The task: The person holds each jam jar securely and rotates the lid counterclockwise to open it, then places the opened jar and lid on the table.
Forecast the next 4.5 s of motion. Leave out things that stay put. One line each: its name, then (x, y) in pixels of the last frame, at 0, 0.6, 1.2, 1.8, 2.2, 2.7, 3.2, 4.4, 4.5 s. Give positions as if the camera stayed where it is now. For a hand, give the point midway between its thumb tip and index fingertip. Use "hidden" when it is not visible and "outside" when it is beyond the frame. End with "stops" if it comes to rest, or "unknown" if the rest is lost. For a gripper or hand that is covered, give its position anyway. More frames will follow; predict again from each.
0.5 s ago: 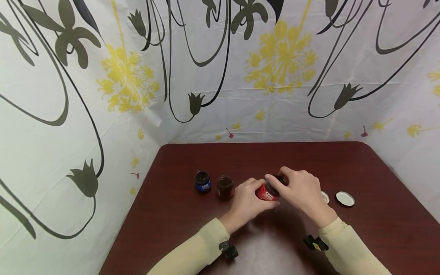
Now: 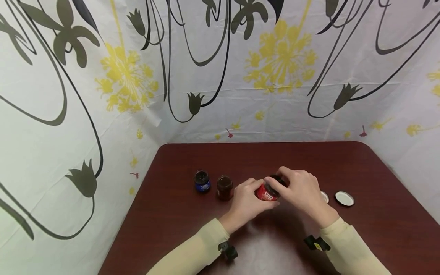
black jar lid with white inside: (276, 184) (276, 184) (278, 185) (278, 189) (279, 190) (279, 190) (280, 191) (288, 191) (290, 194)
right hand: (276, 181) (275, 184) (276, 185) (283, 183) (282, 188) (279, 189) (279, 189) (288, 193) (290, 195)

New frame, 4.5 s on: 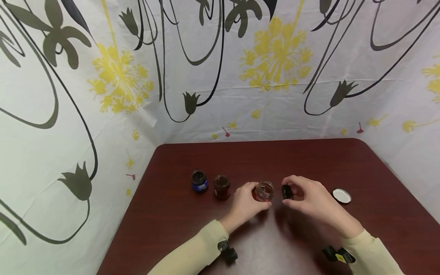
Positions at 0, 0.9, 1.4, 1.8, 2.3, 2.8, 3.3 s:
glass jam jar with red label: (263, 192) (259, 188) (257, 185) (256, 184) (254, 181) stops
black jar lid with white inside: (287, 192) (302, 203) (312, 202) (323, 201) (336, 206) (338, 210) (338, 212)
left hand: (270, 194) (267, 189) (265, 188) (265, 186) (263, 184) stops
right hand: (287, 194) (307, 205) (320, 207) (331, 210) (341, 215) stops

